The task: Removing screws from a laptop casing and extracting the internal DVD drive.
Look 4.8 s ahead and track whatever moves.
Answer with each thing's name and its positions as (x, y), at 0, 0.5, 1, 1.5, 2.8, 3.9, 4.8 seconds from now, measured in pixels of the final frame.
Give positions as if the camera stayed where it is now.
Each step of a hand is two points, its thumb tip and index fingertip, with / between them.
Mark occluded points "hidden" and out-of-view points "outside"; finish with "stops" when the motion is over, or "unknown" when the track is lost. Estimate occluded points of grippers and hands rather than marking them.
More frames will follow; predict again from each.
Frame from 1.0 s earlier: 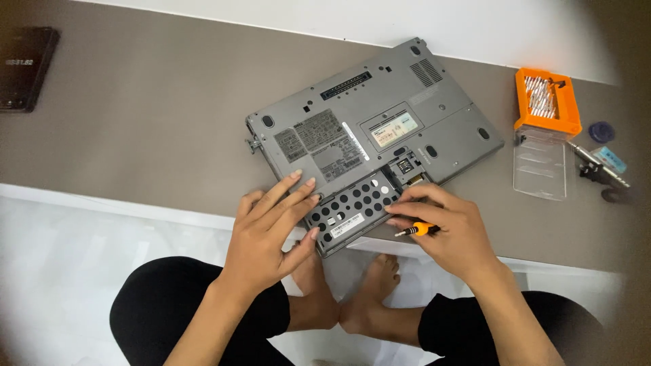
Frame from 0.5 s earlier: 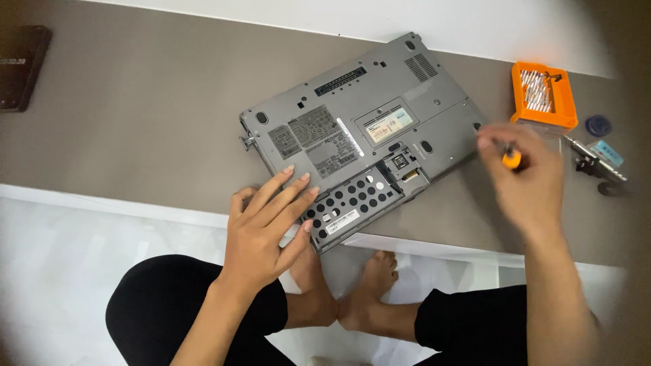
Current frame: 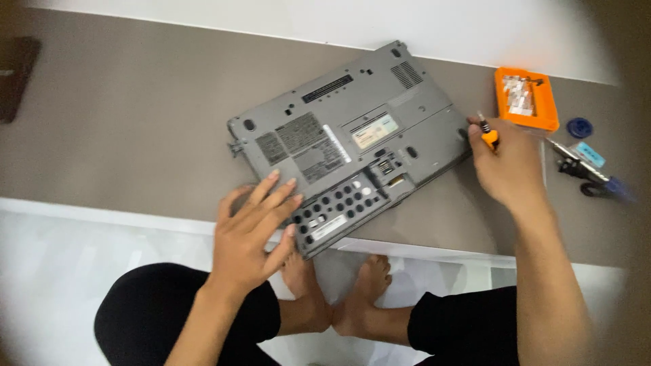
orange and black screwdriver: (490, 137) (488, 139) (480, 140) (477, 141) (493, 196) stops
left hand: (290, 222)/(301, 200) (266, 219)/(280, 200) (267, 220)/(282, 198) (264, 218)/(275, 199) (286, 253)/(264, 196) (291, 260)/(269, 199) (313, 246)/(311, 236)
right hand: (474, 128)/(470, 122) (467, 131)/(468, 154) (458, 134)/(455, 130) (456, 136)/(456, 128) (487, 195)/(491, 184) (404, 206)/(423, 166) (346, 229)/(347, 224)

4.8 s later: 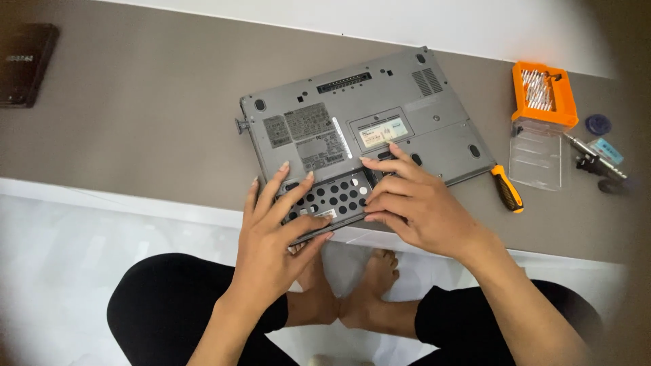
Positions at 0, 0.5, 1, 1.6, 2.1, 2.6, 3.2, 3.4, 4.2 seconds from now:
grey laptop: (364, 142) (361, 139) (375, 135) (360, 121) (344, 158) (385, 135) (412, 121) (410, 114) (388, 116)
left hand: (330, 234)/(328, 224) (328, 232)/(326, 225) (306, 213)/(278, 181) (329, 207)/(250, 198) (314, 269)/(332, 201) (336, 178)/(369, 172) (471, 156)/(494, 174) (471, 175)/(494, 190) (369, 247)/(302, 196)
right hand: (364, 218)/(365, 212) (361, 218)/(365, 212) (376, 194)/(376, 184) (380, 156)/(383, 145) (431, 207)/(449, 191) (486, 233)/(483, 177) (518, 193)/(534, 212) (523, 183)/(539, 203) (486, 187)/(508, 210)

